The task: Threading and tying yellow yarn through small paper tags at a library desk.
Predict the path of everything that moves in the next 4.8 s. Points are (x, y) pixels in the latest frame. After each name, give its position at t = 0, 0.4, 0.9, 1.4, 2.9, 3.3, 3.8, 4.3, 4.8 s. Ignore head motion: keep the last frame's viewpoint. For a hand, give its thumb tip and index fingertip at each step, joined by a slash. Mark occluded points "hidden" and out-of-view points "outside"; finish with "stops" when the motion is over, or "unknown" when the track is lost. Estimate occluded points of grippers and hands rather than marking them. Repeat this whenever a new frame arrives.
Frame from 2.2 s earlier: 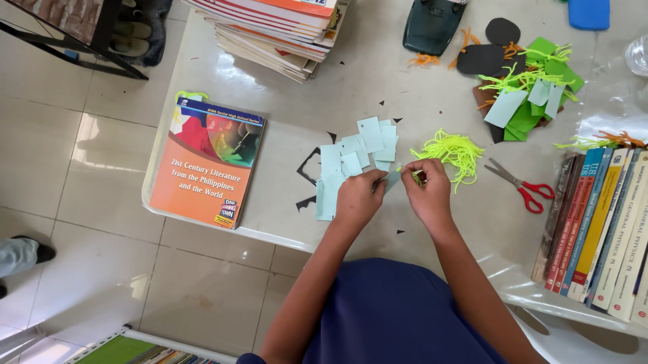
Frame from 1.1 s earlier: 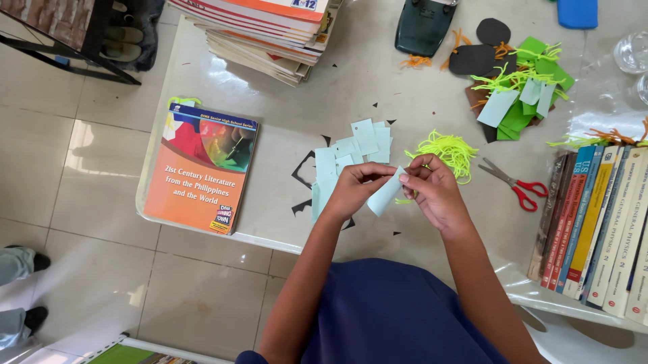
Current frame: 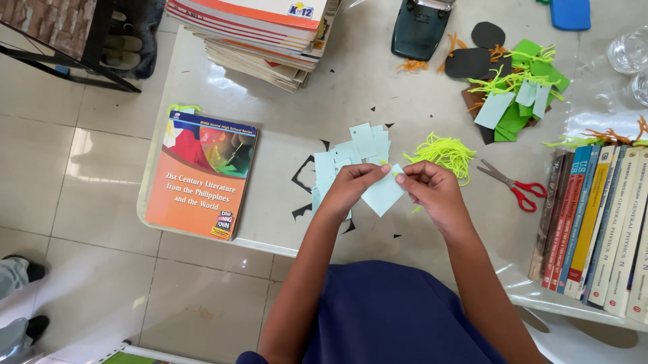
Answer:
light blue paper tag: (384, 193) (378, 202) (379, 194) (383, 190) (386, 202) (381, 207) (388, 197) (395, 201) (402, 198)
neon yellow yarn strand: (389, 167) (385, 168) (388, 173) (398, 173) (411, 181) (410, 182) (409, 170) (399, 176) (401, 174)
left hand: (386, 168)/(390, 174) (384, 163)/(388, 169) (388, 169)/(391, 164) (393, 167)/(399, 162) (406, 189)/(403, 185) (406, 191)/(403, 187) (408, 173)/(407, 168) (399, 164)/(399, 168) (400, 167)/(404, 168)
right hand: (400, 179)/(402, 175) (392, 189)/(395, 187) (404, 180)/(402, 172) (410, 180)/(407, 171) (419, 175)/(412, 153) (419, 177)/(415, 169) (422, 177)/(420, 179) (409, 183)/(408, 172) (410, 182)/(411, 172)

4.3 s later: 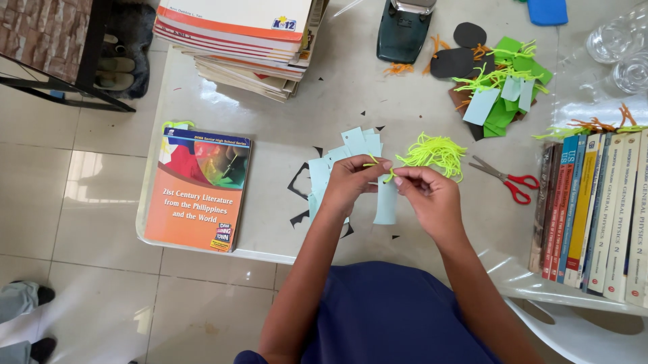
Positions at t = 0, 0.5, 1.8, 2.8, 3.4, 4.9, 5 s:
light blue paper tag: (386, 200) (392, 197) (400, 194) (404, 186) (405, 199) stops
neon yellow yarn strand: (388, 175) (389, 173) (399, 171) (399, 162) (407, 174) stops
left hand: (387, 164)/(387, 168) (388, 166)/(392, 167) (391, 172)/(392, 167) (401, 170)/(399, 158) (403, 174)/(405, 171) (405, 183)/(404, 181) (400, 177)/(401, 177)
right hand: (398, 181)/(396, 171) (398, 180)/(398, 170) (413, 171)/(421, 160) (426, 168)/(443, 164) (423, 163)/(420, 174) (416, 170)/(423, 173) (415, 172)/(419, 167)

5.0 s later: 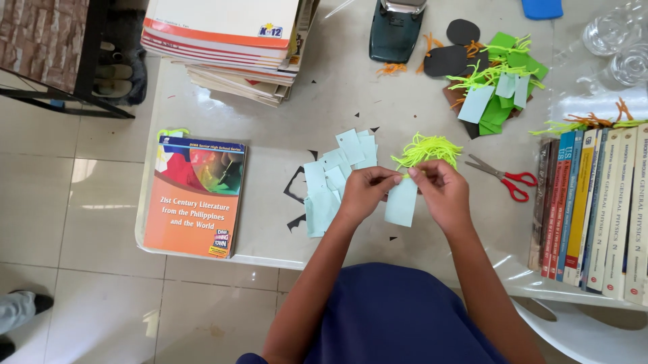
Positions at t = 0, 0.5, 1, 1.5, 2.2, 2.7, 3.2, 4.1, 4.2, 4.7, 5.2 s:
light blue paper tag: (401, 201) (443, 161) (483, 108) (509, 87) stops
neon yellow yarn strand: (407, 176) (440, 138) (477, 89) (508, 68) stops
bundle of neon yellow yarn: (431, 151) (431, 151) (431, 151) (431, 151) (437, 166) (443, 171) (452, 161) (461, 161) stops
neon yellow yarn strand: hidden hidden hidden hidden hidden hidden hidden (476, 142) (468, 149) (458, 150) (453, 158)
left hand: (398, 178)/(399, 177) (429, 172)/(426, 169) (463, 127)/(461, 123) (455, 113)/(451, 102) (419, 164)/(418, 159) (430, 174)/(432, 154) (403, 172)/(413, 159) (448, 168)/(438, 166) (461, 153)/(462, 162) (460, 159)/(457, 159) (450, 168)/(449, 152)
right hand: (412, 172)/(417, 167) (454, 169)/(469, 161) (492, 135)/(499, 120) (465, 148)/(467, 137) (453, 166)/(453, 161) (453, 169)/(458, 159) (481, 150)/(479, 147) (486, 150)/(483, 147) (477, 155)/(476, 153) (474, 158)/(474, 150) (459, 160)/(461, 155)

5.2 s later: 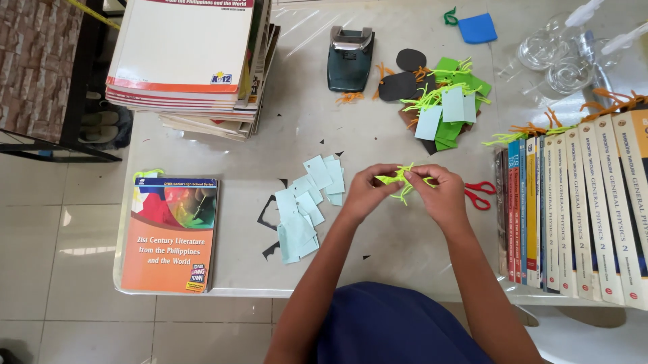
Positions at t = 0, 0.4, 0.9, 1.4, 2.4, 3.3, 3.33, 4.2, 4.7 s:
neon yellow yarn strand: (403, 174) (402, 187) (400, 194) (397, 189) (367, 196) (366, 200) (366, 200) (364, 177) (366, 169)
light blue paper tag: (318, 172) (318, 172) (318, 172) (318, 172) (318, 172) (314, 167) (315, 166) (348, 159) (364, 174)
left hand: (401, 184)/(400, 168) (402, 175)/(401, 171) (400, 181)/(401, 176) (400, 192)/(398, 174) (364, 187)/(364, 181) (324, 175)/(302, 163) (324, 176)/(304, 163) (346, 162)/(340, 147) (363, 180)/(358, 176)
right hand: (408, 176)/(410, 171) (403, 183)/(407, 176) (403, 191)/(404, 184) (399, 191)/(404, 183) (373, 185)/(371, 186) (351, 189)/(352, 189) (351, 189)/(352, 188) (360, 166)/(361, 167) (372, 169)/(374, 171)

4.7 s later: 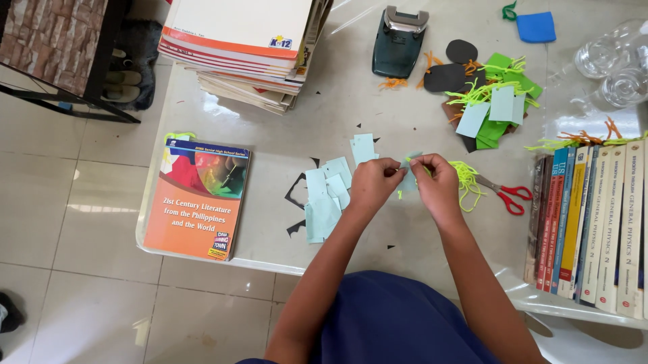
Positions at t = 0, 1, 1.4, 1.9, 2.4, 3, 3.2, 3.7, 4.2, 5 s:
neon yellow yarn strand: (407, 162) (402, 183) (394, 172) (402, 174) (399, 176) (394, 174) (400, 171) (411, 176) (423, 173) (413, 173)
light blue paper tag: (407, 166) (414, 188) (406, 188) (390, 192) (390, 201) (385, 199) (395, 202) (393, 198) (395, 200) (405, 204)
left hand: (404, 172)/(398, 168) (402, 168)/(402, 162) (396, 158)/(398, 163) (380, 151)/(381, 155) (397, 176)/(395, 181) (394, 163)/(397, 169) (398, 162)/(403, 167) (408, 170)/(401, 165) (419, 180)/(417, 177) (411, 169)/(412, 166)
right hand: (413, 163)/(414, 164) (418, 169)/(426, 164) (410, 171)/(414, 158) (403, 181)/(403, 170) (399, 187)/(410, 178) (402, 190)/(398, 181) (407, 178)/(415, 178) (419, 176)/(420, 169) (427, 173)/(425, 160) (423, 182)/(420, 172)

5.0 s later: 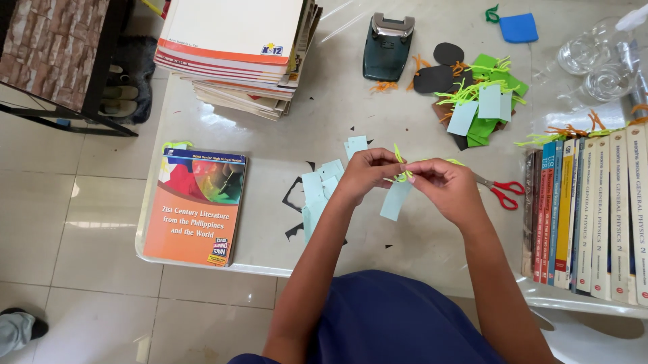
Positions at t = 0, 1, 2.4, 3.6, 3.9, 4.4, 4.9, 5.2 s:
neon yellow yarn strand: (402, 170) (406, 170) (402, 156) (417, 170) (413, 162) (416, 165) (418, 160) (423, 160)
light blue paper tag: (395, 199) (412, 196) (410, 169) (408, 199) (410, 194) (411, 195) (412, 190) (428, 188)
left hand: (400, 166)/(401, 163) (404, 172)/(406, 169) (389, 149)/(387, 148) (410, 179)/(410, 176) (404, 168)/(407, 166) (409, 171)/(409, 171) (408, 167)/(409, 166) (410, 173)/(412, 171)
right hand: (411, 177)/(408, 168) (409, 176)/(417, 176) (425, 166)/(429, 157) (428, 157)/(437, 154) (413, 171)/(413, 165) (418, 163)/(421, 165) (418, 161)/(417, 164) (431, 155)/(428, 160)

